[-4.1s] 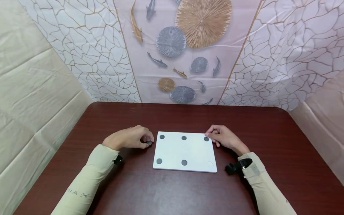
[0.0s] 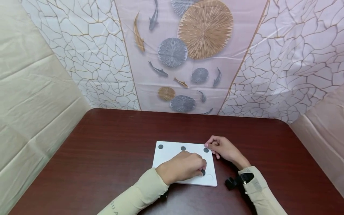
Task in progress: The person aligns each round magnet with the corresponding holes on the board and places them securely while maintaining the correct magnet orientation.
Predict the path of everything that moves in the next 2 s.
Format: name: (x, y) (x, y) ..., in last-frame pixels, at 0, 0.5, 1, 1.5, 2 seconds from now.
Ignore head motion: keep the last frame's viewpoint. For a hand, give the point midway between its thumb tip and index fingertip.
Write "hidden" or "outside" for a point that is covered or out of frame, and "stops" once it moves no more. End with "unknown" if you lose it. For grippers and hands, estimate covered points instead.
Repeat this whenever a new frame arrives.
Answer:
round dark gray magnet: (203, 173) (207, 175) (209, 175) stops

